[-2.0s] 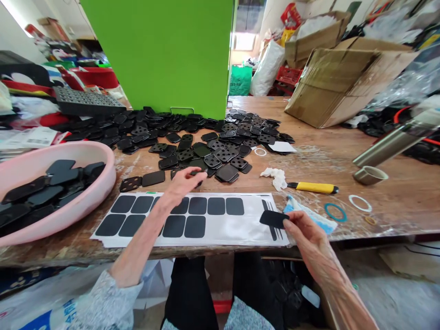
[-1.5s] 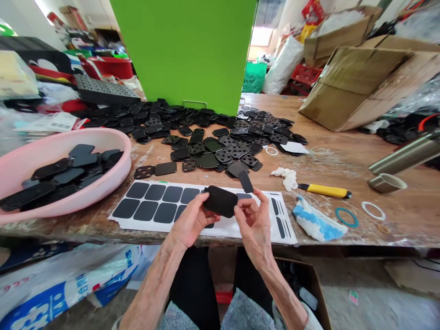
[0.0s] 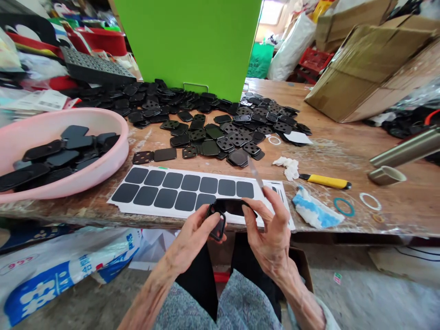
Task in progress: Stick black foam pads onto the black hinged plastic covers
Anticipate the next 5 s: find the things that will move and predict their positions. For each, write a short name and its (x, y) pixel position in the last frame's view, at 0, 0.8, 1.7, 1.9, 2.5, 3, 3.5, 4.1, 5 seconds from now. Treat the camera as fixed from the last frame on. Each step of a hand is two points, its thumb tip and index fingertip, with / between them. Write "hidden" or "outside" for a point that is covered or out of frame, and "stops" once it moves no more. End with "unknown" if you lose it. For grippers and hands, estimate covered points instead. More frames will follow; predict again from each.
black hinged plastic cover: (221, 211) (221, 217) (224, 209) (223, 211) (217, 205) (213, 203) (202, 206) (208, 207) (213, 211)
black foam pad: (256, 176) (249, 172) (256, 176) (252, 181) (262, 179) (254, 175) (238, 221) (242, 227) (218, 233)
left hand: (222, 215)/(224, 215) (212, 225)/(219, 229) (197, 230)/(206, 201) (195, 227)/(202, 198) (187, 200)/(193, 191) (215, 211)/(219, 198) (189, 194)/(212, 199) (196, 193)/(216, 199) (200, 199)/(222, 204)
right hand: (246, 211)/(261, 192) (250, 192)/(254, 179) (251, 198)/(262, 184) (249, 200)/(259, 186) (252, 200)/(265, 188) (256, 202)/(260, 187) (249, 220)/(252, 214) (257, 226)/(254, 232) (233, 230)/(234, 244)

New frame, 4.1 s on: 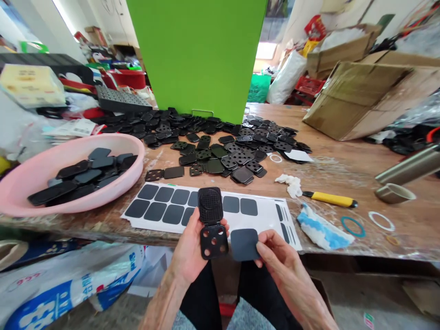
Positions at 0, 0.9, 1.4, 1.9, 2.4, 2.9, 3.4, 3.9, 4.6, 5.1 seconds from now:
black hinged plastic cover: (212, 224) (219, 226) (221, 227) (221, 228) (220, 227) (218, 226) (127, 172) (89, 166) stops
black foam pad: (245, 245) (225, 249) (223, 249) (223, 249) (222, 248) (220, 247) (134, 190) (99, 159) stops
left hand: (202, 210)/(220, 216) (205, 215)/(226, 221) (207, 215)/(226, 221) (206, 215)/(226, 224) (206, 214)/(224, 222) (204, 214)/(224, 218) (132, 178)/(136, 165) (105, 156)/(121, 155) (241, 222)/(239, 204) (243, 223)/(239, 204)
right hand: (258, 243)/(257, 250) (236, 247)/(238, 262) (233, 247)/(235, 261) (231, 247)/(235, 260) (231, 246)/(233, 257) (229, 247)/(233, 248) (248, 216)/(242, 214) (248, 205)/(243, 201) stops

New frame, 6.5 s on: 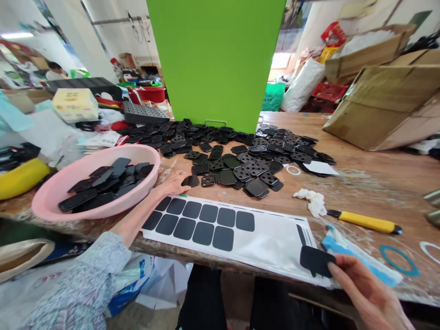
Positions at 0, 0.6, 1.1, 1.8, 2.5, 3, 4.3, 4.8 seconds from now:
black hinged plastic cover: (190, 182) (192, 190) (216, 236) (227, 253) (228, 254) (228, 253) (226, 250) (152, 214)
black foam pad: (318, 260) (278, 268) (261, 277) (234, 284) (232, 283) (231, 280) (228, 276) (155, 219)
left hand: (189, 187)/(192, 175) (195, 170)/(209, 175) (205, 197)/(231, 207) (211, 216)/(238, 218) (212, 216)/(238, 219) (212, 216)/(237, 220) (219, 230)/(234, 235) unknown
right hand: (329, 267)/(330, 263) (290, 274)/(292, 262) (275, 282)/(274, 277) (247, 279)/(249, 294) (242, 279)/(245, 293) (241, 281)/(245, 294) (238, 273)/(236, 288) (246, 219)/(239, 216)

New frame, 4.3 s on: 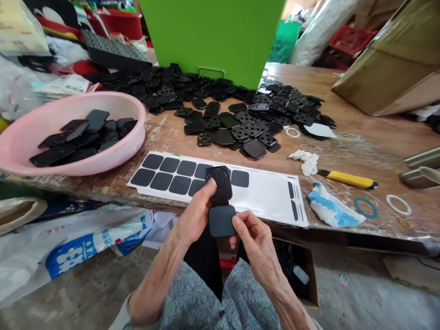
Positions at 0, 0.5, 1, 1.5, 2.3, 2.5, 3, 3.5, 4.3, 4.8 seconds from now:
black hinged plastic cover: (220, 202) (148, 172) (63, 137) stops
black hinged plastic cover: (214, 138) (214, 138) (214, 138) (214, 138) (213, 136) (206, 152) (222, 191) (224, 194) (229, 198) (228, 198)
black foam pad: (222, 221) (151, 177) (76, 131) stops
black foam pad: (240, 179) (240, 179) (239, 177) (238, 177) (278, 210) (277, 195) (263, 200) (256, 223) (230, 219) (228, 217)
right hand: (233, 216)/(230, 228) (241, 176)/(234, 173) (239, 173)/(236, 171) (244, 173)/(233, 174) (291, 213)/(283, 211) (287, 203)/(280, 197) (274, 202)/(276, 189) (269, 224)/(269, 226) (243, 216)/(245, 227) (242, 216)/(244, 227)

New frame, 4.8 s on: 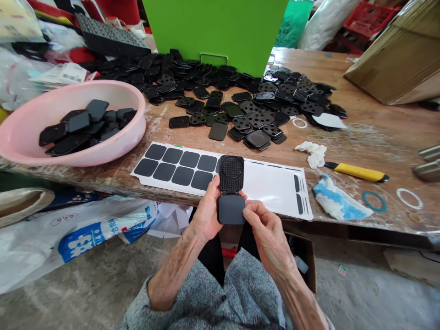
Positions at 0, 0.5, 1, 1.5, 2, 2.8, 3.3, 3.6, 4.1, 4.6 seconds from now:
black hinged plastic cover: (231, 190) (231, 189) (228, 189) (136, 133) (69, 132) stops
black foam pad: (232, 209) (230, 208) (228, 207) (145, 155) (82, 127) stops
left hand: (219, 177)/(240, 184) (218, 176)/(237, 180) (215, 175)/(235, 178) (139, 132)/(146, 126) unknown
right hand: (246, 208)/(247, 219) (243, 206)/(245, 217) (239, 208)/(242, 211) (234, 190)/(228, 192) (222, 180)/(215, 177) (226, 180)/(218, 176) (225, 180)/(218, 177) (230, 179)/(223, 181) (226, 182)/(219, 177) (227, 179)/(220, 177)

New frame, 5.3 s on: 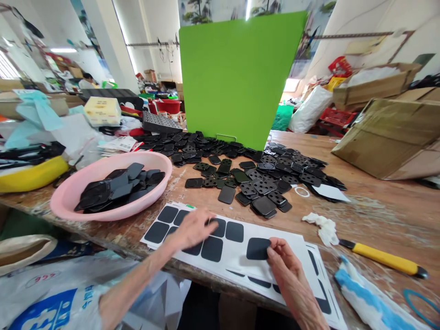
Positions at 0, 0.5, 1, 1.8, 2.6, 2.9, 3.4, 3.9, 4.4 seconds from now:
black hinged plastic cover: (202, 182) (204, 183) (234, 222) (229, 257) (235, 261) stops
black foam pad: (258, 248) (264, 245) (275, 212) (259, 289) (239, 290) (237, 291) (237, 289) stops
left hand: (213, 224)/(216, 216) (204, 190)/(206, 182) (220, 220)/(219, 206) (219, 238)/(240, 250) (223, 241)/(243, 257) (223, 242)/(243, 257) (223, 242)/(243, 252) stops
right hand: (269, 249)/(267, 247) (278, 250)/(275, 247) (260, 232)/(274, 217) (275, 292)/(277, 304) (256, 286)/(255, 303) (253, 288)/(255, 308) (253, 286)/(250, 297) (252, 286)/(250, 297) (249, 286)/(251, 296)

